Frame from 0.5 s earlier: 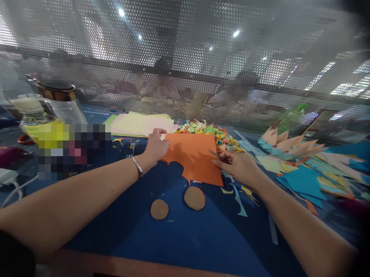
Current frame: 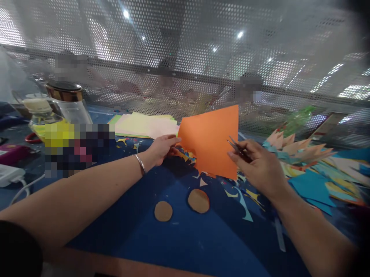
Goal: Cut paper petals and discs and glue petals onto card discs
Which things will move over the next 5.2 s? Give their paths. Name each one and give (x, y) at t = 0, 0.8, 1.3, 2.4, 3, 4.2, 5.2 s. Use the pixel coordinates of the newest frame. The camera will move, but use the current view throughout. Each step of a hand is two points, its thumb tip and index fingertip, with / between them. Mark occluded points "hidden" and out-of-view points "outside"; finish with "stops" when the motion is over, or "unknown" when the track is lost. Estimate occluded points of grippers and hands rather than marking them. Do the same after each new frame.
orange paper sheet: (212, 142) (218, 127) (187, 111) (147, 128) stops
pale pink paper sheet: (161, 126) (161, 126) (161, 126) (161, 126) (171, 126) (205, 146) (209, 132)
small scissors: (239, 150) (255, 146) hidden (248, 146) (246, 147) (258, 143) (240, 144)
left hand: (179, 140)/(178, 139) (183, 141)/(187, 146) (169, 135)/(169, 138) (166, 143)/(168, 144) (161, 136)/(166, 136) unknown
right hand: (230, 153)/(233, 154) (239, 148)/(247, 148) unknown

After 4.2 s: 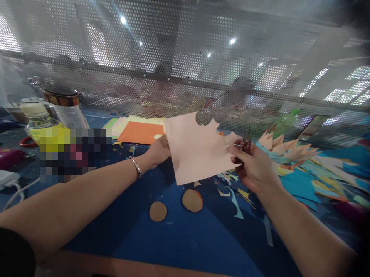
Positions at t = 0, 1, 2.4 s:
pale pink paper sheet: (198, 148) (198, 135) hidden
small scissors: (246, 144) (230, 146) (172, 207)
right hand: (226, 147)/(236, 146) (220, 151)/(226, 150) (169, 213)/(167, 209)

